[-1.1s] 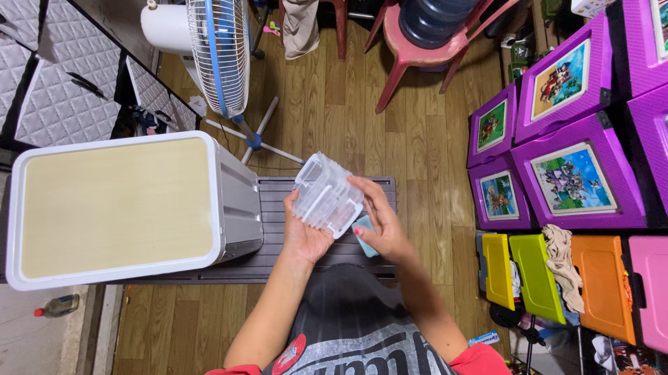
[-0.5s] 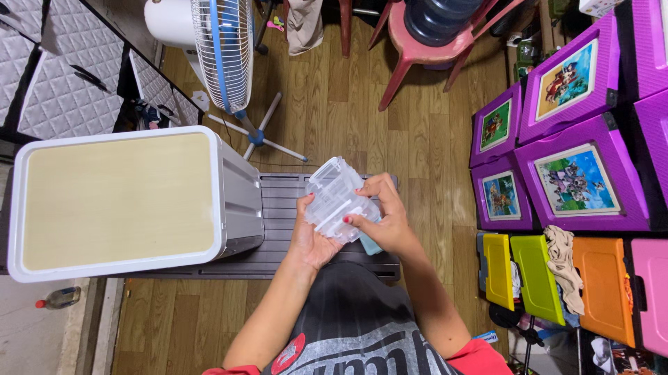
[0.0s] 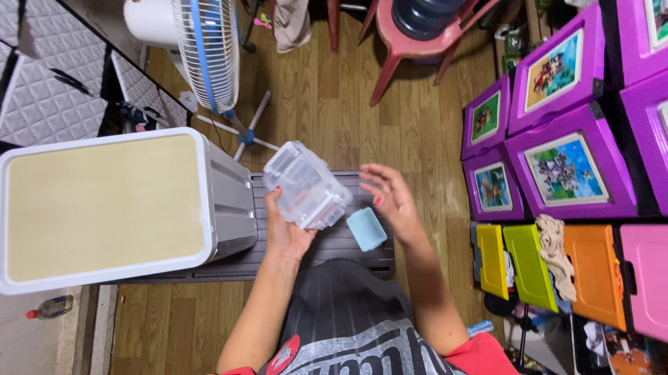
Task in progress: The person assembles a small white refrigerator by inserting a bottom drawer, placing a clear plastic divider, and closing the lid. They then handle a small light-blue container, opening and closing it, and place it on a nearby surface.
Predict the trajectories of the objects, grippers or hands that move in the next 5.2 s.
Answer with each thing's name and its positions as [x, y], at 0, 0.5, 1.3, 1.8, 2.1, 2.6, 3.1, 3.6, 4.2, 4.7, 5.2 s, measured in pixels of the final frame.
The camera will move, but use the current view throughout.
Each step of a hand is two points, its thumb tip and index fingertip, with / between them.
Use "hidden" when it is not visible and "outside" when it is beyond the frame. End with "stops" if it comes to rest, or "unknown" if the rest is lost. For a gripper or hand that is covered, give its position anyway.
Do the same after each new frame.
clear plastic container stack: [306, 187] [293, 191] [294, 179] [296, 180] [302, 180] [299, 189] [298, 194] [318, 210] [308, 186] [319, 212] hidden
small light-blue container: [366, 229] [363, 218] [332, 189] [324, 199] [332, 196] [326, 210] [322, 224] [326, 251] [317, 231] [301, 199] [302, 195]
left hand: [277, 187]/[307, 184] [283, 205]/[279, 184] [310, 197]/[281, 179] [304, 211]/[279, 176] [335, 229]/[285, 180] [340, 224]/[282, 188] [321, 229]/[278, 190] [330, 252]/[297, 197] [312, 227]/[293, 180] [281, 182]/[302, 166] [278, 185]/[297, 167]
right hand: [376, 201]/[374, 169] [357, 243]/[376, 210] [331, 226]/[353, 170] [323, 234]/[348, 175] [328, 229]/[360, 173] [313, 237]/[355, 191] [320, 250]/[350, 208] [354, 218]/[334, 168] [343, 213]/[336, 160] [333, 236]/[334, 180] [340, 210]/[348, 171]

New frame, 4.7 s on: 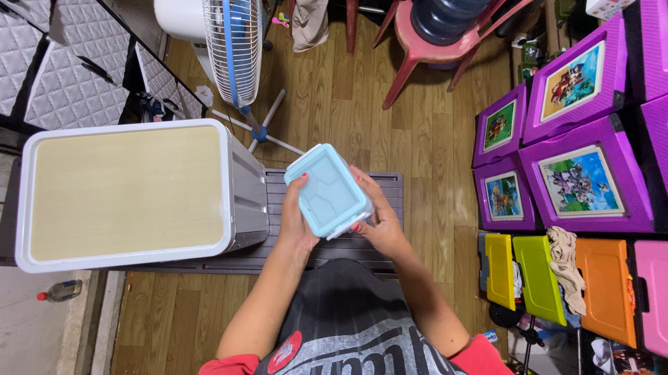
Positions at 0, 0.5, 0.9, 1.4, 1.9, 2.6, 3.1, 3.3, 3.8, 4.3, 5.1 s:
clear plastic container stack: [339, 208] hidden hidden hidden [342, 242] [299, 236] hidden hidden hidden hidden hidden
small light-blue container: [327, 191] [329, 187] [335, 205] [330, 217] [344, 222] [294, 216] [285, 212] [285, 214] [261, 219] stops
left hand: [304, 176]/[324, 163] [302, 179]/[319, 163] [289, 195]/[289, 182] [322, 237]/[308, 225] [232, 235]/[215, 225] [228, 248]/[218, 229] [208, 255]/[213, 234] [211, 255]/[213, 235] [177, 238]/[162, 215] [155, 229]/[137, 205] [175, 204]/[155, 171]
right hand: [352, 231]/[355, 178] [360, 207]/[369, 171] [365, 210]/[374, 170] [349, 224]/[351, 197] [364, 225]/[357, 204] [308, 212]/[312, 212] [293, 207]/[290, 207] [292, 207]/[292, 205] [288, 199]/[295, 187] [252, 207]/[267, 183] [263, 202]/[282, 175]

